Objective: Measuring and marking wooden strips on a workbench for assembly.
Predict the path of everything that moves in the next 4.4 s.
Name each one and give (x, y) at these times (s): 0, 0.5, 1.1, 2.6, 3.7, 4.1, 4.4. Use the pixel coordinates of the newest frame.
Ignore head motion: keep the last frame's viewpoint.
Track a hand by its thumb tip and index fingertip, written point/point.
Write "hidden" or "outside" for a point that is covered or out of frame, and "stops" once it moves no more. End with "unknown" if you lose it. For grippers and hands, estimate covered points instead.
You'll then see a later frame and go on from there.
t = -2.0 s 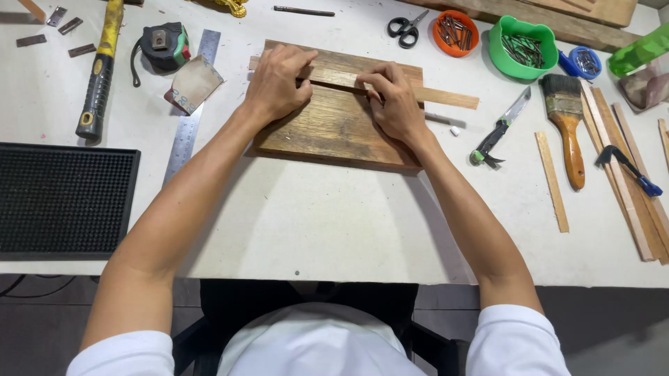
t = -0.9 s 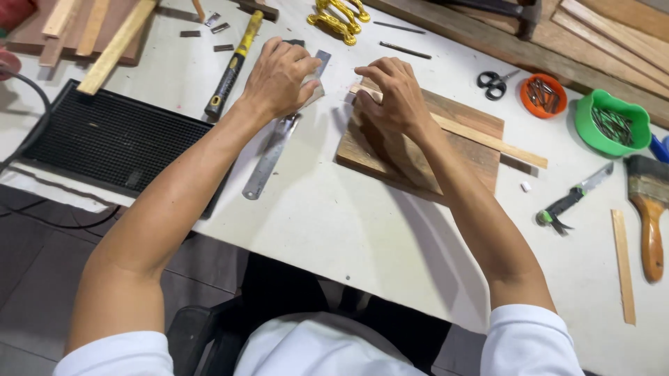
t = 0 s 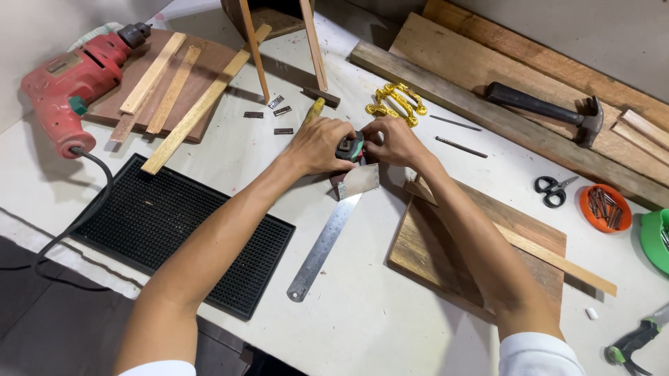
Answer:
black and green tape measure: (350, 147) (350, 139) (425, 171) (529, 251) (591, 265) (585, 265) (582, 265)
left hand: (352, 169)/(350, 137) (356, 164)/(352, 130) (435, 190)/(439, 158) (550, 273)/(545, 255) (622, 279)/(606, 270) (617, 279)/(597, 264) (613, 279)/(594, 265)
right hand: (367, 144)/(362, 133) (368, 140)/(364, 128) (442, 174)/(442, 164) (609, 286)/(607, 283) (648, 291)/(649, 289) (634, 291)/(635, 289) (627, 292)/(627, 289)

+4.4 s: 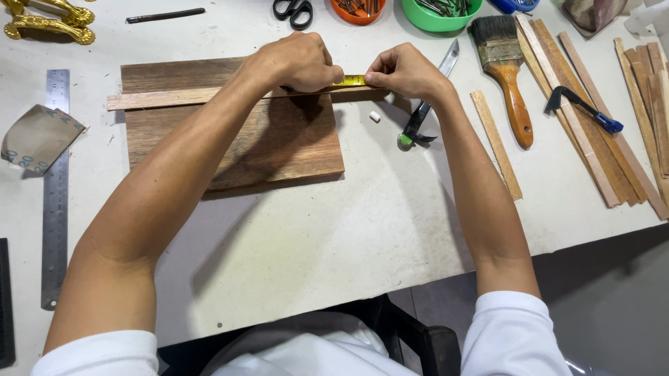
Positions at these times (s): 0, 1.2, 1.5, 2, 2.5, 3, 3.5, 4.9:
black and green tape measure: (319, 77) (236, 76) (236, 78) (224, 85) (143, 93) (153, 88) (181, 82) (202, 83)
long pale wooden strip: (250, 95) (235, 86) stops
left hand: (331, 77)/(324, 71) (263, 78)/(257, 73) (276, 76)/(253, 78) (244, 93)/(248, 82) (170, 95)/(178, 86) (176, 96)/(181, 85) (204, 76)/(203, 71) (228, 93)/(211, 53)
right hand: (366, 81)/(370, 79) (305, 79)/(306, 72) (275, 81)/(281, 76) (275, 88)/(281, 80) (266, 91)/(269, 82) (242, 89)/(247, 82) (241, 87)/(243, 81) (247, 89)/(242, 72)

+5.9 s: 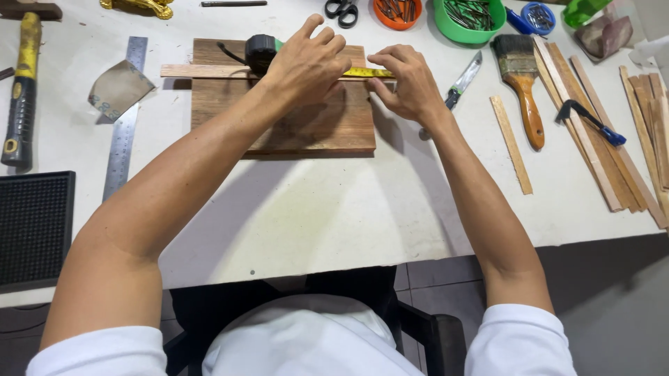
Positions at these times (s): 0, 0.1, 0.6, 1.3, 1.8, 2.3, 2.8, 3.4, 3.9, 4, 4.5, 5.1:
small white chalk piece: hidden hidden (408, 101) (400, 82) (351, 66) (351, 66) (334, 69) (333, 67) (327, 73) (327, 76) stops
left hand: (338, 82)/(337, 65) (364, 85)/(361, 71) (399, 94)/(395, 88) (396, 82)/(383, 77) (333, 66)/(327, 59) (322, 62)/(313, 59) (318, 53)/(315, 54) (308, 52)/(301, 56) (310, 50)/(303, 56) (311, 50)/(303, 56) (312, 46)/(306, 56) (311, 56)/(304, 59)
right hand: (372, 82)/(370, 60) (396, 84)/(392, 62) (413, 110)/(423, 103) (404, 85)/(409, 82) (355, 69)/(360, 67) (354, 70)/(358, 67) (338, 70)/(342, 67) (337, 70)/(341, 68) (332, 76)/(332, 73) (332, 74)/(329, 70) (334, 75)/(334, 72) (334, 82)/(328, 75)

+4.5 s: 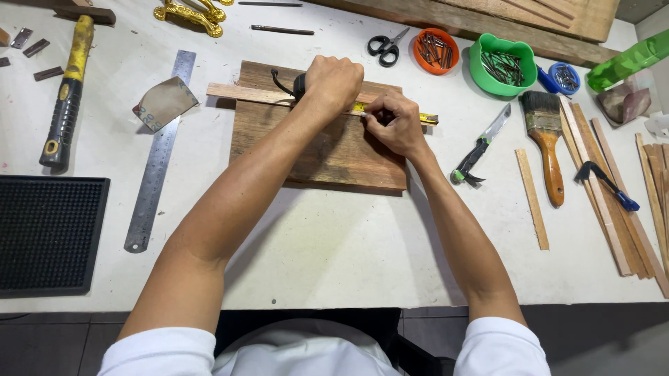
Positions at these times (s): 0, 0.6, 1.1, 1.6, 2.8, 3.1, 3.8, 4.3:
black and green tape measure: (302, 86) (302, 86) (314, 95) (312, 94) (305, 93) (289, 95) (85, 77) (91, 42)
left hand: (349, 83)/(342, 93) (346, 92)/(340, 95) (333, 100)/(321, 92) (323, 105)/(316, 92) (313, 91)/(313, 83) (306, 101)/(309, 62) (113, 87)/(83, 57) (120, 62)/(85, 33)
right hand: (369, 115)/(369, 113) (367, 121)/(363, 114) (366, 107)/(364, 104) (363, 102)/(361, 101) (394, 99)/(400, 101) (326, 86)/(334, 88) (118, 76)/(82, 51) (128, 40)/(92, 28)

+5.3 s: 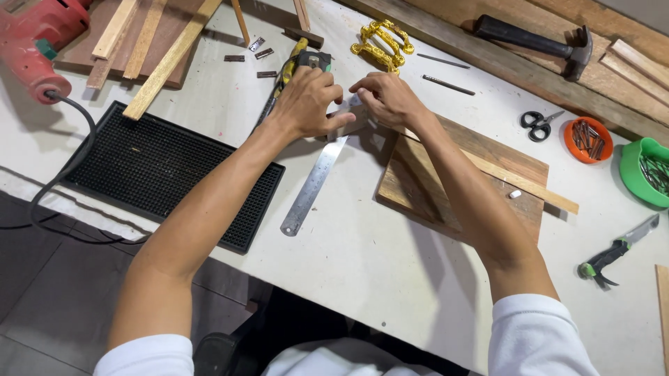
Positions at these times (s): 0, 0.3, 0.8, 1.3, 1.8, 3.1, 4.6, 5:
steel ruler: (325, 163) (325, 163) (325, 163) (325, 163) (325, 163) (325, 165) (327, 150) (403, 181)
folded sandpaper piece: (351, 117) (343, 122) (304, 118) (306, 122) (296, 125) stops
left hand: (352, 121)/(332, 103) (335, 117)/(320, 117) (294, 115)/(279, 117) (308, 117)/(294, 104) (363, 135)/(344, 116) (357, 139)/(348, 136) (361, 111)/(354, 106) (441, 147)/(441, 117)
right hand: (362, 92)/(354, 93) (360, 116)/(354, 111) (322, 109)/(317, 109) (337, 105)/(330, 102) (375, 106)/(353, 94) (381, 109)/(388, 81) (381, 83)/(389, 67) (462, 105)/(472, 85)

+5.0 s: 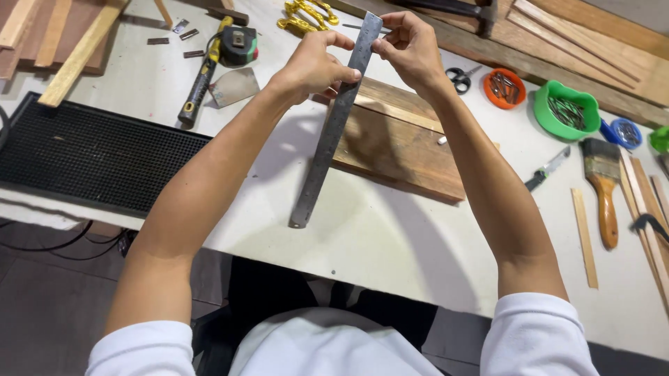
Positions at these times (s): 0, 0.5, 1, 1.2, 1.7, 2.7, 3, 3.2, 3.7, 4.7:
small white chalk piece: (442, 140) (442, 140) (439, 140) (441, 135) (441, 123) (445, 122) (445, 125) (444, 125) (443, 128) (436, 124)
steel ruler: (336, 121) (441, 162) (424, 170) (419, 171) (425, 174) (429, 177) (426, 178) stops
left hand: (357, 76)/(355, 52) (471, 110)/(476, 91) (444, 121)/(439, 109) (431, 118)/(423, 109) (445, 153)/(446, 112) (445, 159)/(444, 114) (442, 154)/(444, 115) stops
right hand: (373, 41)/(379, 22) (493, 102)/(504, 75) (458, 144)/(453, 135) (459, 137)/(458, 133) (455, 122)/(457, 119) (461, 123)/(462, 119) (458, 126)/(461, 120) (459, 125)/(459, 120) (456, 128)/(457, 125) (450, 125)/(450, 120)

